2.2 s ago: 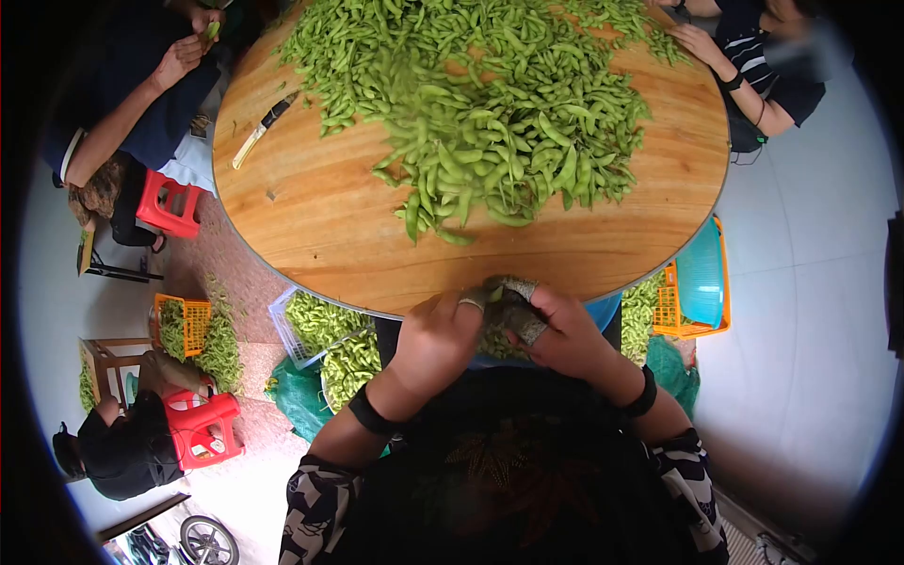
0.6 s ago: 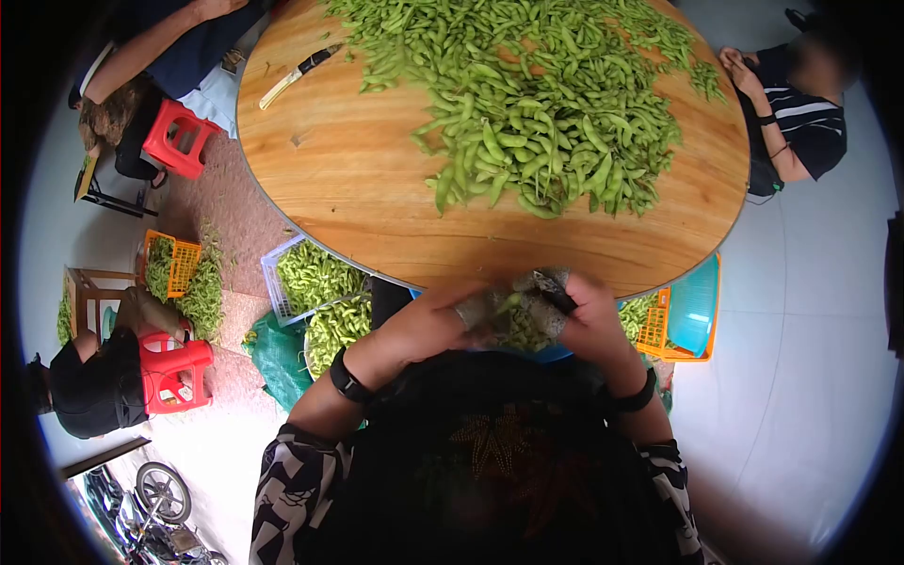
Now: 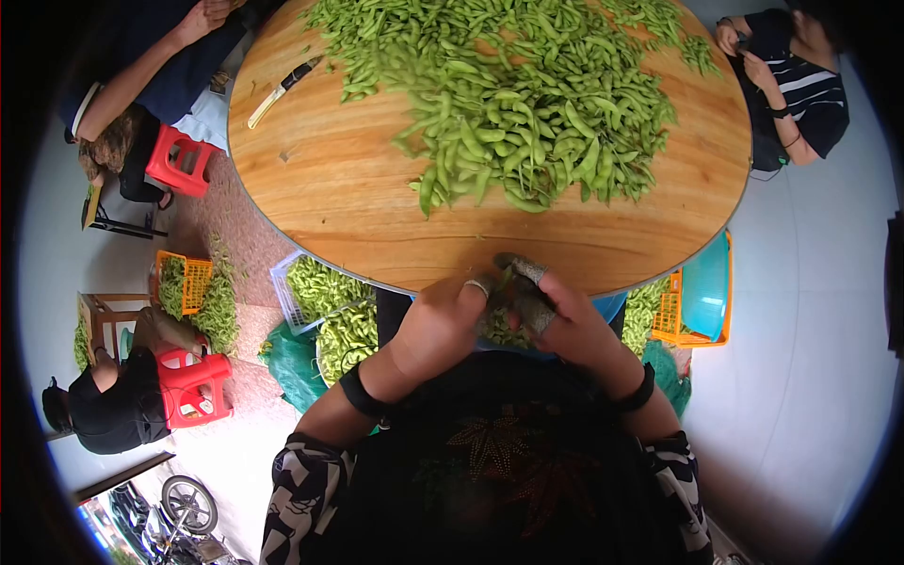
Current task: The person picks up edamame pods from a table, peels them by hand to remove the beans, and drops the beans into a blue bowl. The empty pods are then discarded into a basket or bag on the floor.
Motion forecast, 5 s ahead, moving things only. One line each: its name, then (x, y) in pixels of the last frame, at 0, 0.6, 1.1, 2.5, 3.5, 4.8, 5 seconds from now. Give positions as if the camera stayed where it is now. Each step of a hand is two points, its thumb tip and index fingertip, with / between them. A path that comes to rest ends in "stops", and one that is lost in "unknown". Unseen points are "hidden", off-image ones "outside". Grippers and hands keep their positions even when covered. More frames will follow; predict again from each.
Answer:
small black-handled knife: (520, 280) (526, 282) (537, 289) (544, 276) (534, 326) (544, 319) (543, 258)
green edamame pod: (504, 278) (506, 279) (518, 284) (513, 296) (514, 318) hidden hidden
green edamame pod: hidden hidden hidden hidden hidden (418, 185) (491, 271)
left hand: (491, 302)/(491, 287) (482, 289)/(484, 273) (503, 305)/(504, 292) (505, 302)/(508, 286) (483, 340)/(484, 330) (415, 211)/(403, 198) (468, 288)/(474, 267)
right hand: (522, 311)/(505, 270) (523, 296)/(501, 278) (532, 308)/(513, 290) (522, 291)/(519, 291) (529, 344)/(545, 330) (524, 329)/(525, 298) (515, 278)/(516, 261)

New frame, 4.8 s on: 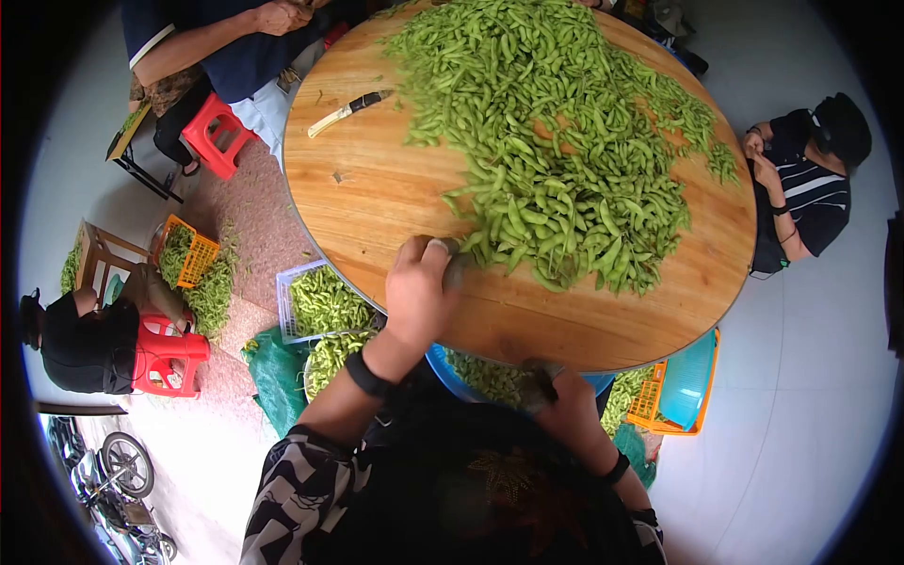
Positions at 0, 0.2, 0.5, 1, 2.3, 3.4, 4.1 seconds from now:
small black-handled knife: (545, 384) (557, 332) (558, 334) (548, 347) (557, 368) (546, 387) (560, 396)
green edamame pod: (465, 246) (513, 336) (534, 334) (529, 332) (537, 364) (530, 394) (524, 398)
left hand: (457, 268)/(449, 253) (490, 346)/(501, 329) (515, 357)/(520, 352) (519, 353)/(525, 350) (517, 374)/(519, 357) (527, 415)/(525, 415) (516, 390)/(527, 390)
right hand: (526, 390)/(533, 363) (530, 345)/(532, 330) (537, 350)/(536, 331) (543, 370)/(532, 351) (558, 381)/(541, 364) (535, 402)/(539, 374) (537, 404)/(534, 391)

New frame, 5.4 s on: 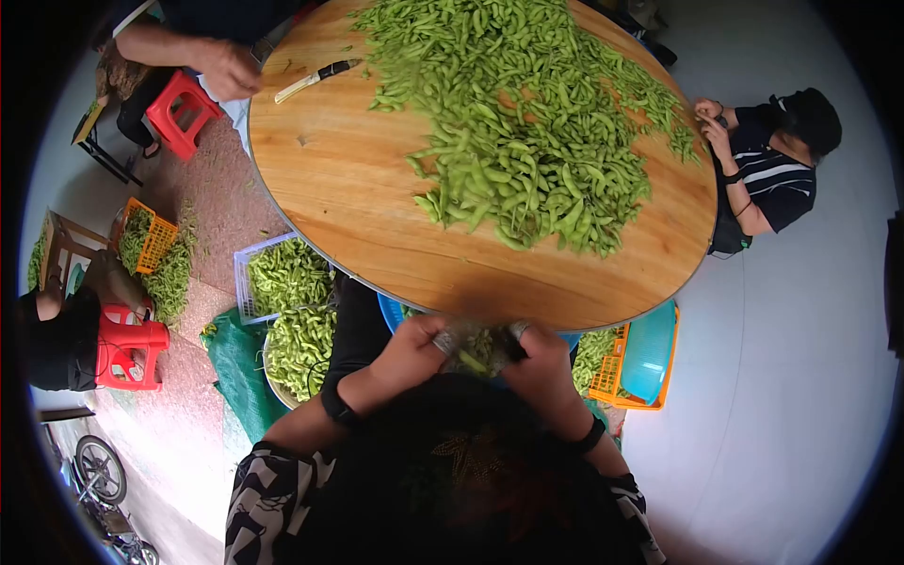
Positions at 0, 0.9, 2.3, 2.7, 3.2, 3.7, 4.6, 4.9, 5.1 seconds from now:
small black-handled knife: (510, 343) (521, 311) (510, 322) (517, 336) (484, 356) (489, 352) (519, 328) (556, 204) (553, 233)
green edamame pod: hidden (471, 280) (490, 314) (494, 342) (468, 358) (460, 350) (373, 285) hidden hidden
left hand: (460, 338)/(473, 334) (469, 303)/(481, 303) (478, 327)/(475, 321) (479, 357)/(482, 350) (445, 371)/(460, 361) (435, 357)/(445, 358) (355, 299)/(360, 296) (331, 275)/(316, 265) (430, 277)/(425, 262)
right hand: (497, 348)/(504, 330) (495, 325)/(500, 296) (505, 336)/(490, 317) (496, 352)/(505, 317) (475, 367)/(488, 350) (480, 359)/(487, 341) (508, 332)/(515, 313) (533, 209)/(561, 213) (529, 245)/(550, 228)

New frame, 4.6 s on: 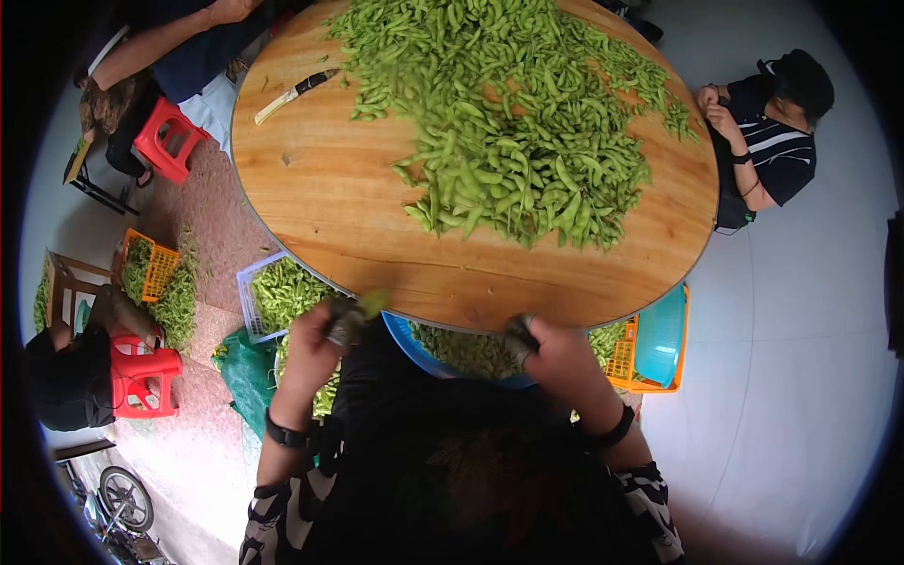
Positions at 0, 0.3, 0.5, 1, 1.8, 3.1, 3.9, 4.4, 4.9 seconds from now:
small black-handled knife: (523, 335) (551, 201) (550, 231) (555, 309) (542, 310) (503, 333) (504, 346) (515, 335) (509, 329)
green edamame pod: hidden hidden (532, 229) (515, 310) (500, 322) (484, 329) (486, 348) (479, 346) (487, 345)
left hand: (354, 320)/(358, 317) (327, 298)/(311, 289) (426, 292)/(420, 277) (493, 306)/(498, 314) (280, 300)/(270, 280) (469, 349)/(478, 344) (478, 358)/(495, 349) (472, 355)/(475, 343) (477, 343)/(476, 353)
right hand: (512, 340)/(517, 319) (528, 209)/(557, 210) (526, 246)/(548, 226) (526, 318)/(526, 298) (521, 312)/(515, 304) (505, 362)/(486, 328) (498, 351)/(502, 321) (501, 341)/(510, 324) (492, 340)/(497, 326)

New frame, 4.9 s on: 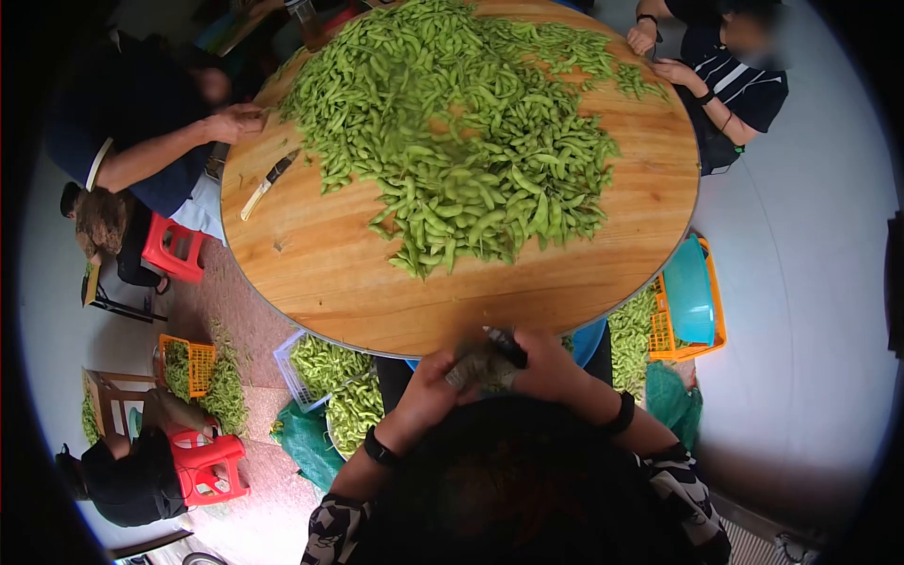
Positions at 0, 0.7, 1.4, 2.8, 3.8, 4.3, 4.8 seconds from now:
small black-handled knife: (506, 346) (499, 266) (507, 321) (516, 324) (509, 356) (498, 348) (505, 354)
green edamame pod: hidden (468, 282) (480, 313) (488, 340) (483, 370) (474, 365) (481, 362)
left hand: (476, 367)/(478, 376) (401, 328)/(400, 313) (482, 336)/(487, 327) (487, 359)/(490, 370) (458, 391)/(469, 388) (460, 369)/(460, 375) (469, 367)/(471, 364)
right hand: (491, 360)/(494, 346) (496, 277)/(494, 255) (506, 341)/(493, 322) (501, 336)/(493, 342) (502, 370)/(504, 348) (483, 370)/(479, 349) (489, 369)/(486, 348)

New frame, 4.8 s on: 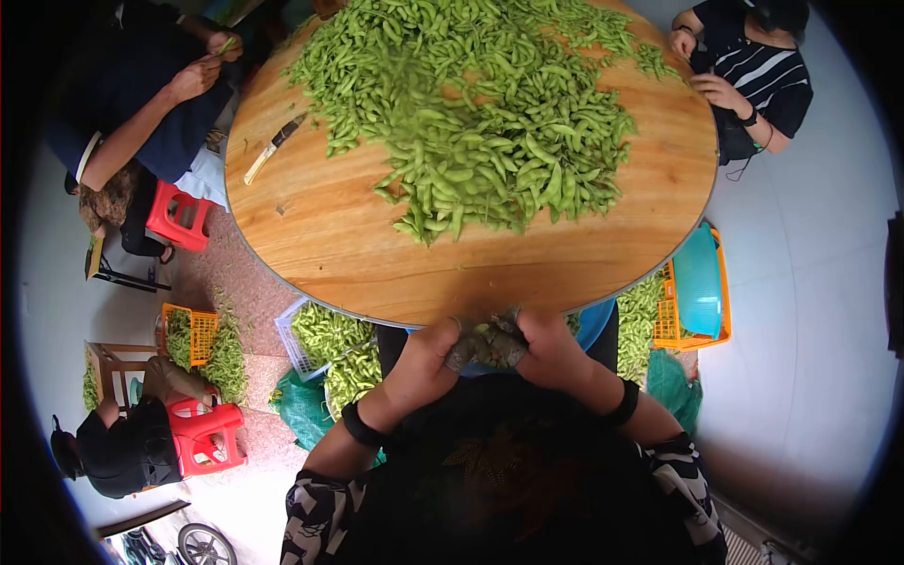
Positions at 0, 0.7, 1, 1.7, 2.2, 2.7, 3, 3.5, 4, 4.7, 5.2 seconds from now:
small black-handled knife: (510, 328) (532, 330) (492, 305) (471, 215) (496, 271) (492, 312) (490, 315) (483, 313) (508, 317) (507, 320) (494, 244)
green edamame pod: (484, 335) (500, 359) (364, 331) hidden hidden hidden hidden hidden hidden hidden hidden
green edamame pod: hidden hidden hidden (461, 217) (473, 291) (462, 304) (463, 307) (465, 314) (474, 316) (385, 355) hidden
left hand: (472, 340)/(474, 336) (481, 358)/(489, 345) (345, 341)/(349, 338) (306, 328)/(303, 323) (456, 312)/(460, 301) (459, 327)/(470, 319) (457, 334)/(465, 326) (460, 334)/(456, 335) (464, 342)/(469, 348) (371, 373)/(380, 354) (441, 324)/(439, 301)
right hand: (492, 343)/(491, 319) (507, 342)/(509, 325) (489, 312)/(492, 289) (461, 232)/(477, 213) (472, 275)/(468, 260) (496, 336)/(481, 317) (498, 346)/(478, 328) (492, 323)/(465, 317) (499, 348)/(486, 321) (505, 334)/(507, 319) (474, 265)/(473, 252)

